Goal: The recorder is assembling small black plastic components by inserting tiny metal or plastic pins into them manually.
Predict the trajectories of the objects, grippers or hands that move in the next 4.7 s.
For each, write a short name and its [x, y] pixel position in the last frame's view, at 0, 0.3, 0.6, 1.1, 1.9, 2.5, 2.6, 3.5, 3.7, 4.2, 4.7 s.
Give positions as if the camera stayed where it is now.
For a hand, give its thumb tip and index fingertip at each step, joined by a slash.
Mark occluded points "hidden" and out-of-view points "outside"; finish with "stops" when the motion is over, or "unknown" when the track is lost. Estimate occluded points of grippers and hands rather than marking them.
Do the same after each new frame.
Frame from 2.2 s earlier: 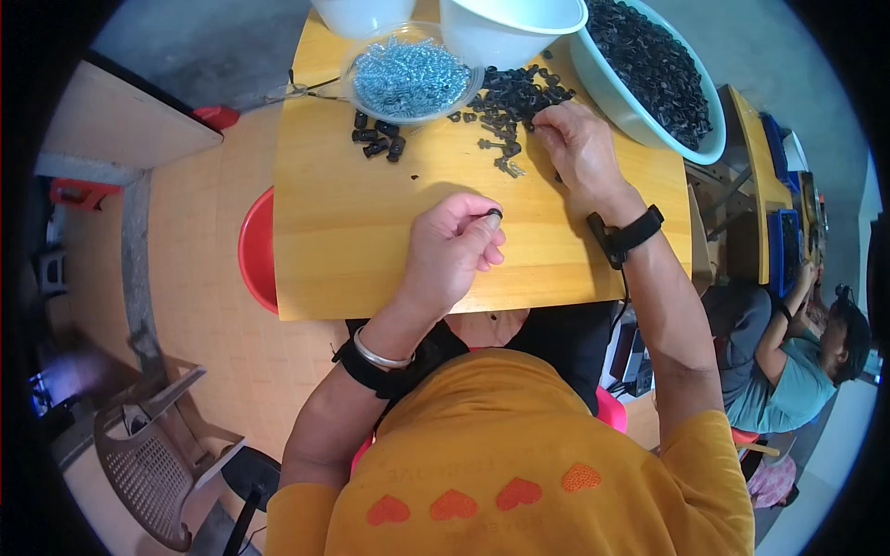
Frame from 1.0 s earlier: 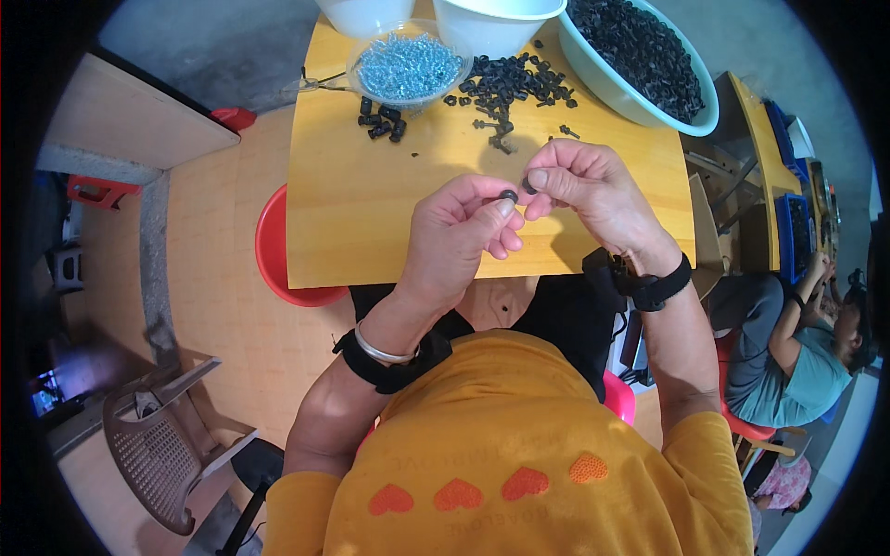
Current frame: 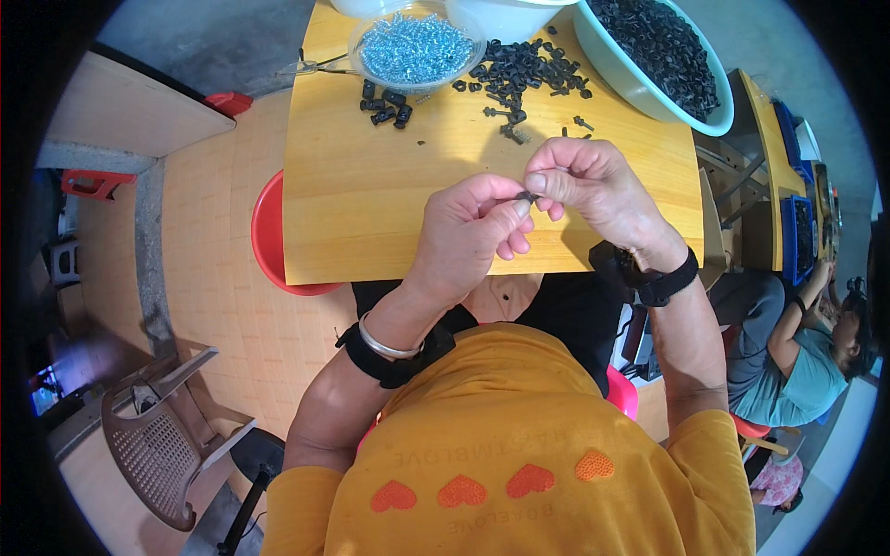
black plastic housing: [523, 197] [519, 195] [512, 191] [517, 191] [514, 191] [511, 195] [507, 194] [484, 186] [384, 149] [389, 124] [389, 124]
black plastic pin: [533, 195] [527, 192] [519, 187] [522, 183] [518, 184] [515, 190] [510, 189] [482, 182] [381, 138] hidden hidden
left hand: [522, 206]/[530, 199] [522, 203]/[528, 199] [521, 194]/[528, 196] [511, 194]/[517, 193] [513, 199]/[517, 194] [508, 200]/[512, 202] [504, 197]/[510, 202] [484, 191]/[491, 192] [380, 142]/[388, 142] [376, 141]/[365, 136] [387, 139]/[380, 131]
right hand: [532, 176]/[528, 187] [523, 178]/[525, 187] [525, 173]/[524, 183] [535, 188]/[529, 183] [533, 191]/[529, 184] [519, 225]/[523, 189] [514, 231]/[520, 191] [497, 222]/[501, 188] [556, 184]/[560, 153] [595, 96]/[595, 79] [562, 97]/[566, 91]

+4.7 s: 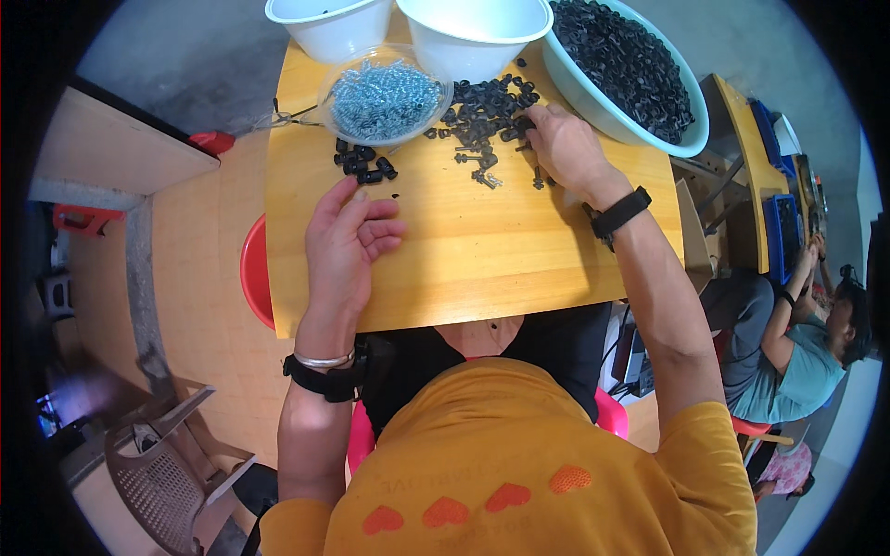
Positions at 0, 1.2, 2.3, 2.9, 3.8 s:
small metal spring: hidden [489, 178] [519, 161] [531, 171] [537, 180]
left hand: [363, 193]/[356, 182] [415, 205]/[419, 206] [474, 165]/[468, 160] [464, 162]/[460, 160] [475, 171]/[472, 159]
right hand: [535, 132]/[538, 125] [504, 184]/[504, 179] [532, 161]/[529, 164] [539, 173]/[532, 174] [540, 179]/[535, 183]

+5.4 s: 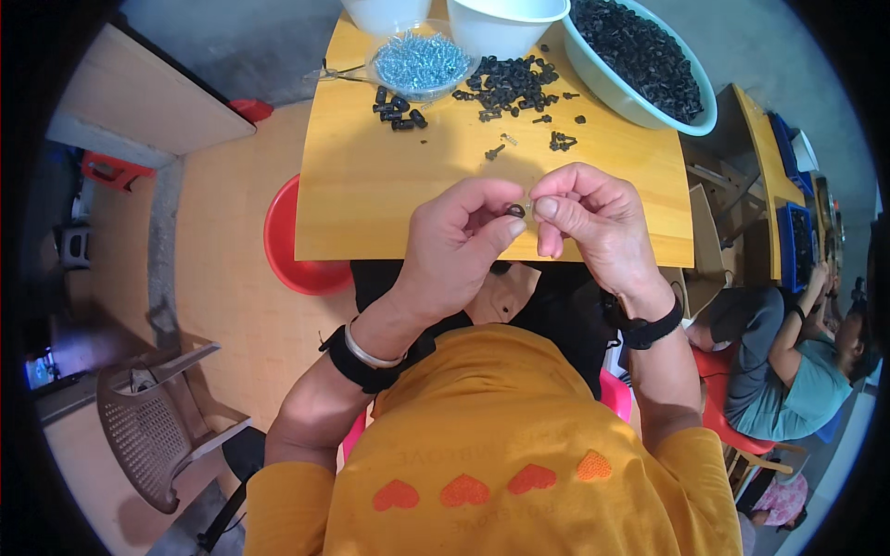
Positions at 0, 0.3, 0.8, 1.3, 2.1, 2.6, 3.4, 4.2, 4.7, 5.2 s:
black plastic housing: [515, 211] [510, 218] [513, 222] [513, 208] [496, 178] [523, 190] [506, 198] [505, 202] [494, 213] [370, 135]
black plastic pin: hidden hidden hidden hidden hidden [533, 171] [510, 190] [507, 195] [498, 211] [370, 124]
left hand: [515, 221]/[515, 197] [515, 226]/[510, 215] [514, 229]/[512, 219] [514, 217]/[514, 205] [494, 187]/[499, 180] [523, 199]/[529, 186] [505, 200]/[514, 192] [499, 200]/[505, 202] [484, 201]/[491, 207] [365, 123]/[372, 131]
right hand: [546, 199]/[538, 199] [524, 210]/[521, 212] [523, 216]/[513, 211] [531, 196]/[514, 209] [582, 114]/[586, 115] [538, 177]/[541, 174] [518, 189]/[519, 194] [497, 224]/[511, 198] [493, 222]/[496, 207] [557, 167]/[555, 146]

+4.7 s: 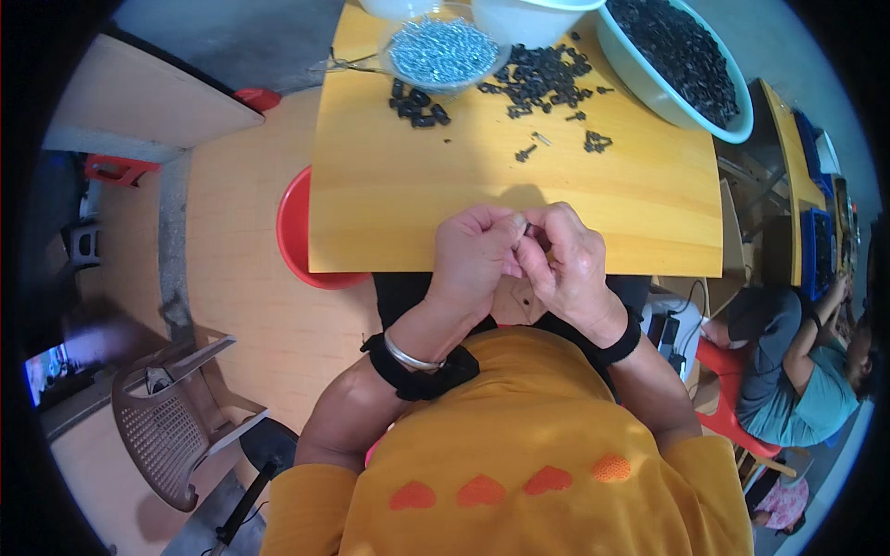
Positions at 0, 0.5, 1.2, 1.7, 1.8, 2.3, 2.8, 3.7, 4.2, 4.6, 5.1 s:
black plastic housing: [526, 228] [387, 135] [399, 125] stops
black plastic pin: [530, 227] [386, 124] hidden hidden hidden hidden hidden hidden hidden hidden hidden
black plastic housing: hidden hidden hidden hidden hidden [552, 125] [569, 114] [538, 208] [529, 192] [515, 202] [510, 204]
left hand: [515, 215]/[522, 221] [380, 123]/[388, 131] [395, 120]/[394, 117] [395, 120]/[395, 116] [395, 125]/[393, 119] [480, 154]/[483, 149] [504, 145]/[502, 146] [531, 218]/[537, 192] [519, 205]/[520, 204] [518, 214]/[517, 208] [511, 216]/[514, 210]
right hand: [525, 239]/[529, 224] [592, 177]/[591, 153] [563, 86]/[569, 58] [559, 114]/[557, 83] [580, 108]/[576, 87] [565, 132]/[560, 121] [580, 118]/[579, 112] [554, 191]/[540, 215] [542, 186]/[534, 189] [555, 179]/[551, 179] [555, 139]/[554, 138]

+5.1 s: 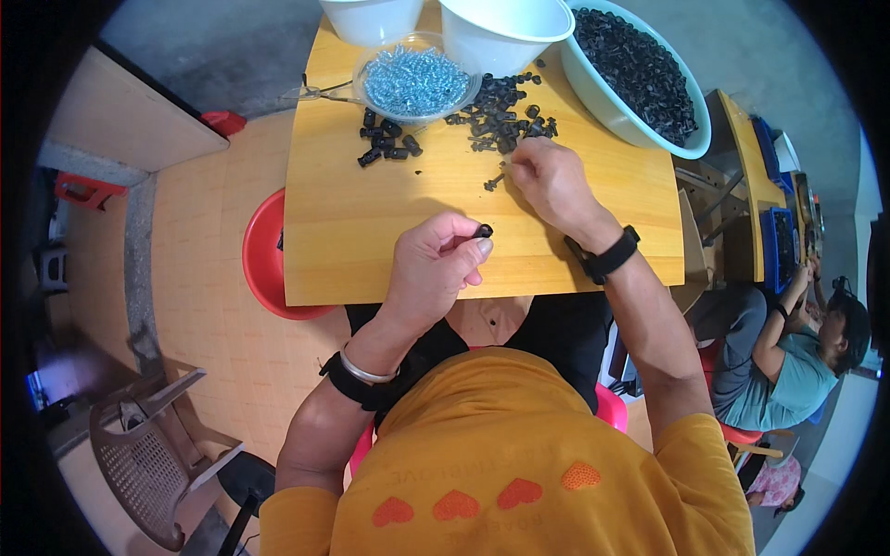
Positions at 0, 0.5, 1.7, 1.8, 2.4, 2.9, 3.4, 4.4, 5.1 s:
black plastic housing: [483, 232] [519, 244] [510, 246] [511, 251] [518, 253] [512, 253] [516, 242] [491, 217] [517, 223]
small metal spring: [506, 165] [538, 232] [517, 239] [518, 244] hidden hidden hidden hidden hidden
left hand: [484, 244]/[486, 238] [522, 260]/[523, 250] [512, 257]/[514, 253] [514, 259]/[516, 258] [519, 265]/[520, 266] [514, 262]/[515, 264] [515, 245]/[521, 250] [488, 219]/[493, 225] [510, 225]/[514, 227]
right hand: [522, 166]/[522, 165] [545, 235]/[541, 225] [533, 255]/[532, 242] [537, 259]/[538, 246] [534, 260]/[529, 250] [529, 255]/[523, 246] [521, 262]/[523, 234] [532, 148]/[530, 143] [540, 196]/[540, 192]

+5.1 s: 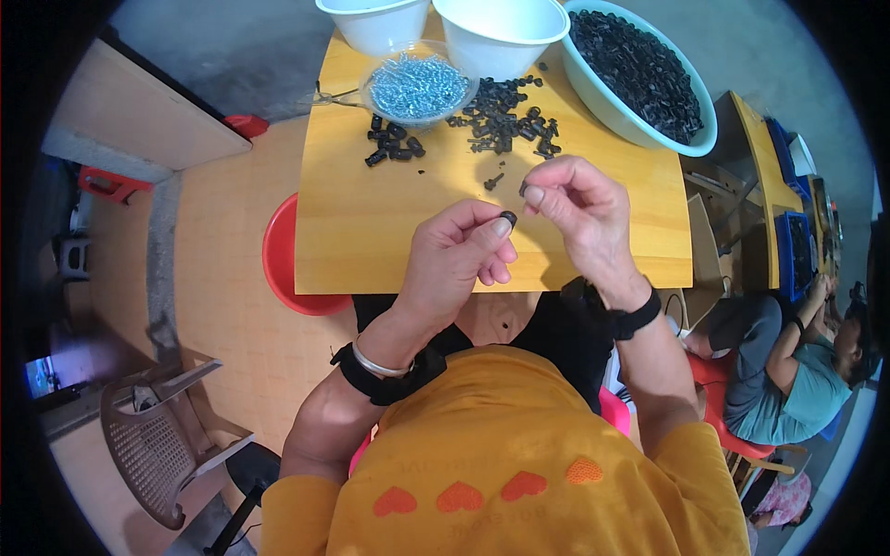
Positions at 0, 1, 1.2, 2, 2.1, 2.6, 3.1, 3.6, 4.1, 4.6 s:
black plastic housing: [508, 218] [507, 226] [506, 223] [506, 225] [506, 225] [506, 221] [501, 224] [503, 225] [429, 187] [371, 161]
black plastic pin: [524, 189] [511, 219] [510, 216] [509, 216] [509, 216] [510, 215] [504, 218] [506, 220] [428, 180] [368, 154]
left hand: [500, 220]/[506, 223] [504, 232]/[511, 239] [505, 231]/[511, 238] [496, 226]/[508, 234] [498, 225]/[507, 231] [497, 225]/[507, 228] [494, 226]/[504, 226] [497, 227]/[505, 228] [491, 224]/[500, 227] [370, 160]/[379, 163]
right hand: [530, 193]/[529, 188] [525, 221]/[525, 218] [521, 221]/[519, 221] [526, 219]/[518, 210] [525, 218]/[518, 208] [524, 225]/[519, 210] [507, 242]/[510, 208] [507, 242]/[511, 211] [500, 239]/[501, 218] [567, 195]/[564, 171]

